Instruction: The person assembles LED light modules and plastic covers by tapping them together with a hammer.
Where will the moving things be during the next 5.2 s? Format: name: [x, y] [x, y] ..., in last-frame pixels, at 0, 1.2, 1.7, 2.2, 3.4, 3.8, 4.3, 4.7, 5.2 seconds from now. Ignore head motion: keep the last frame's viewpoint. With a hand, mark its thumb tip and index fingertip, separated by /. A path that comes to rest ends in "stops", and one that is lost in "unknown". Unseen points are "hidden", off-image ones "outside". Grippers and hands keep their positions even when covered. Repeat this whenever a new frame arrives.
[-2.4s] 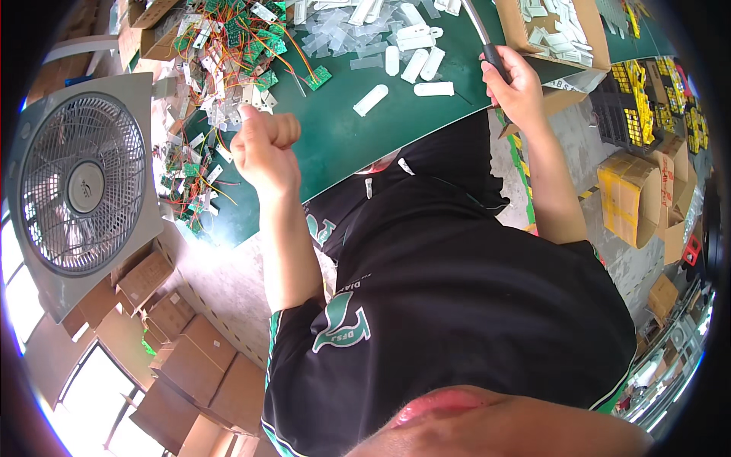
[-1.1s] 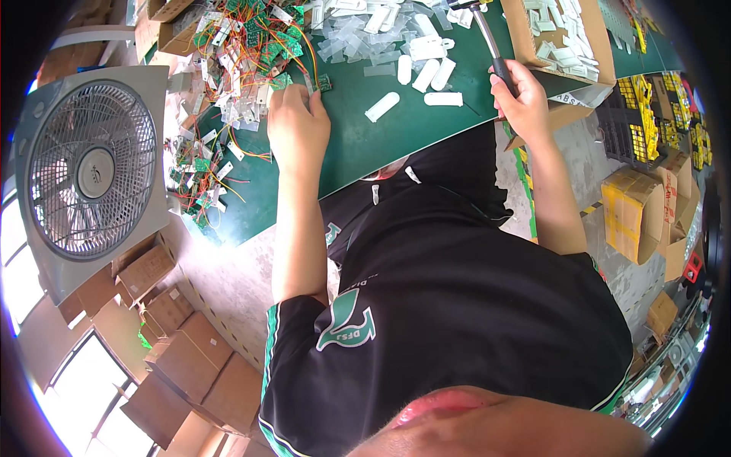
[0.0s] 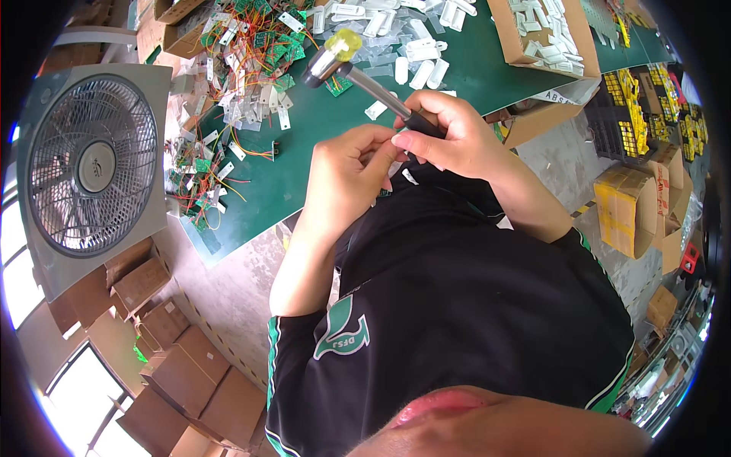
small mallet with yellow and black head: [388, 101] [400, 89] [381, 74] [383, 72] [381, 74] [382, 75] [381, 76] [381, 74] [374, 56]
white LED strip module with wires: [399, 135] [381, 124] [376, 107] stops
left hand: [397, 144]/[399, 141] [368, 137]/[363, 124] [367, 121]/[363, 106] [369, 123]/[362, 109] [368, 149]/[379, 125] stops
right hand: [399, 140]/[401, 129] [393, 116]/[394, 116] [381, 101]/[391, 97] [378, 100]/[392, 81] [376, 111]/[387, 90] [376, 110]/[386, 89] [378, 108]/[389, 88] [378, 109]/[386, 88] [382, 67]/[393, 62]

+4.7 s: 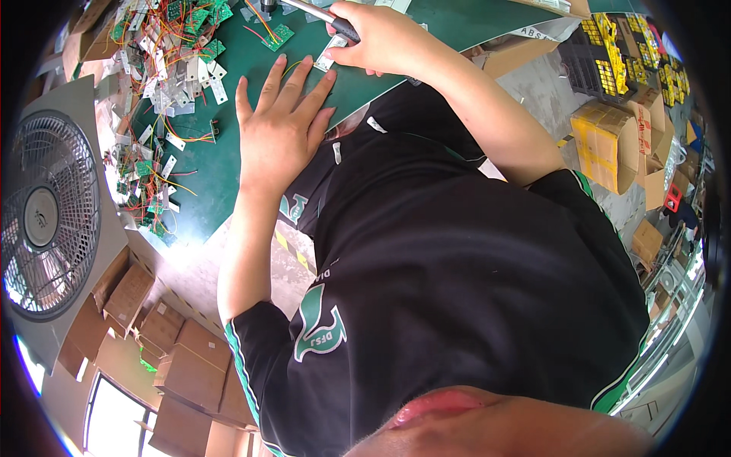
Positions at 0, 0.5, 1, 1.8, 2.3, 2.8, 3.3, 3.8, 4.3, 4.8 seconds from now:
small mallet with yellow and black head: [330, 18] outside [296, 5] outside outside outside [356, 15] [349, 20] [353, 22] [377, 38]
clear plastic cover: hidden hidden hidden hidden hidden hidden [344, 22] [329, 45] [334, 47] [334, 48]
right hand: [330, 58]/[338, 33] [330, 10]/[344, 3] [326, 7]/outside outside outside outside [346, 35]/[337, 29] [332, 43]/[336, 40] [337, 46]/[348, 45] [376, 53]/[386, 55]

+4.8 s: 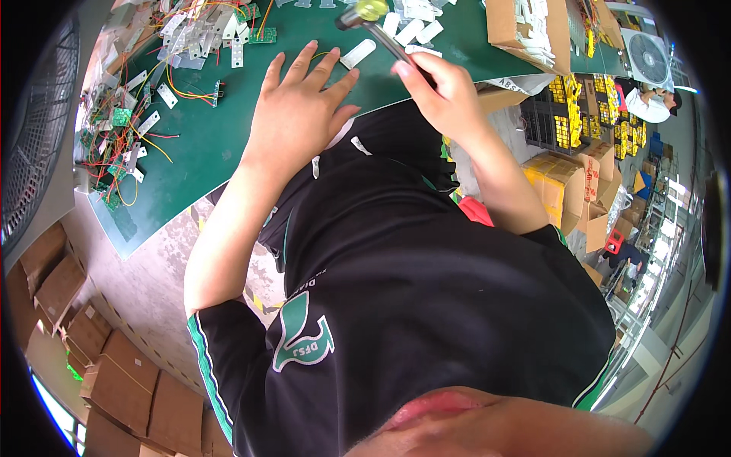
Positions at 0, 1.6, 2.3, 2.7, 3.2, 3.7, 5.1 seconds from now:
small mallet with yellow and black head: [402, 55] [437, 49] [422, 52] [440, 57] [449, 58] stops
white plastic housing: [358, 54] [334, 55] hidden hidden hidden hidden hidden
white LED strip module with wires: [356, 55] [333, 56] hidden hidden hidden hidden hidden
clear plastic cover: [358, 54] [334, 55] hidden hidden hidden hidden hidden
white plastic housing: [423, 51] [423, 51] [423, 51] [423, 51] [434, 60] [393, 63] [364, 60]
left hand: [350, 105]/[354, 72] [340, 61]/[321, 59] unknown
right hand: [399, 67]/[402, 72] [444, 60]/[429, 80] [428, 67]/[420, 86] [444, 68]/[430, 86] [452, 67]/[436, 81] stops

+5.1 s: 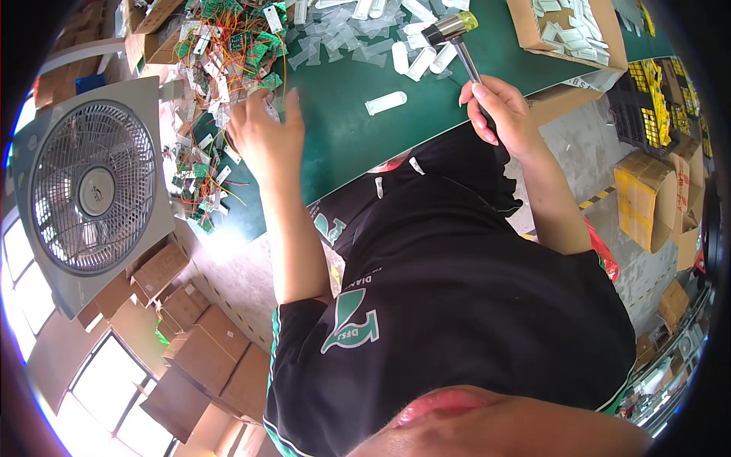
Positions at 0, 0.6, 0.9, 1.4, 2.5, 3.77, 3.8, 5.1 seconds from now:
small mallet with yellow and black head: [474, 75] [473, 73] [472, 74] [431, 100] [418, 90] [392, 72] stops
white LED strip module with wires: [273, 18] [273, 17] [246, 30] [406, 131] [388, 123] [381, 106] [382, 107] [377, 114]
left hand: [290, 96]/[266, 92] [281, 26]/[267, 29] [256, 40]/[244, 44] [393, 137]/[393, 131] [370, 133]/[370, 120] [372, 120]/[367, 104] [371, 119]/[366, 103] [369, 140]/[373, 127]
right hand: [477, 87]/[466, 106] [477, 88]/[466, 107] [475, 90]/[465, 108] [417, 128]/[417, 125] [395, 110]/[402, 112] [390, 97]/[399, 75] [390, 97]/[398, 75] [381, 107]/[395, 81]

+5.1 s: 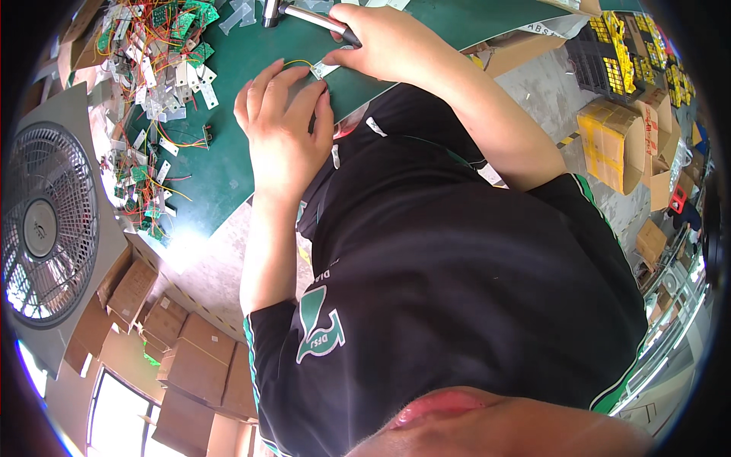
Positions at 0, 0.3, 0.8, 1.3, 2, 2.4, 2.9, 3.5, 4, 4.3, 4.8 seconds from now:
small mallet with yellow and black head: [336, 26] [337, 26] [355, 7] outside [331, 54] [343, 44] [336, 36] [405, 52] [362, 32] [353, 33] [350, 25]
white LED strip module with wires: [324, 69] [326, 67] [334, 64] [335, 61] [329, 65] [332, 61] [334, 58] stops
right hand: [328, 63]/[341, 32] [328, 61]/[341, 33] [349, 32]/[354, 16] [329, 3]/outside [340, 66]/[337, 44] [349, 60]/[344, 38] [342, 55]/[345, 37] [402, 68]/[399, 56] [357, 52]/[352, 32] [348, 54]/[348, 41] [341, 53]/[356, 45]

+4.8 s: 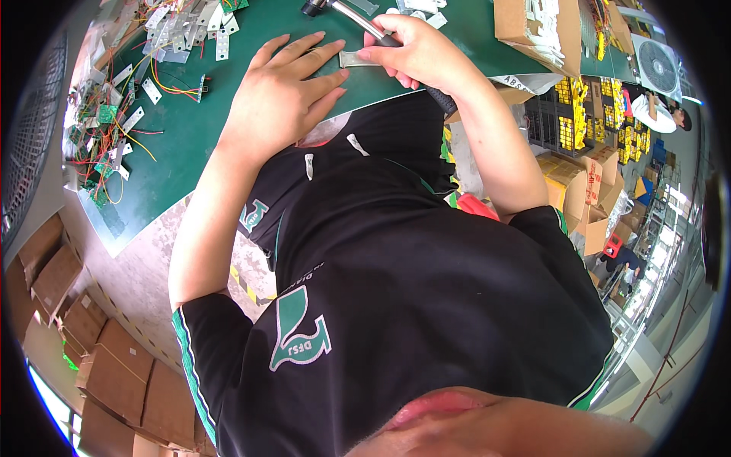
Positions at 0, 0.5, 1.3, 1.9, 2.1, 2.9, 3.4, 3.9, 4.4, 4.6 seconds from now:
small mallet with yellow and black head: [377, 33] [378, 34] [404, 50] [404, 83] [407, 76] [431, 78] [428, 78] [425, 61] [423, 72] [416, 73]
right hand: [359, 55]/[372, 53] [359, 59]/[372, 53] [391, 61]/[392, 51] [401, 96]/[402, 77] [398, 86]/[400, 71] [430, 87]/[432, 76] [422, 85]/[422, 80] [428, 75]/[425, 89] [425, 83]/[416, 92] [424, 84]/[415, 92]

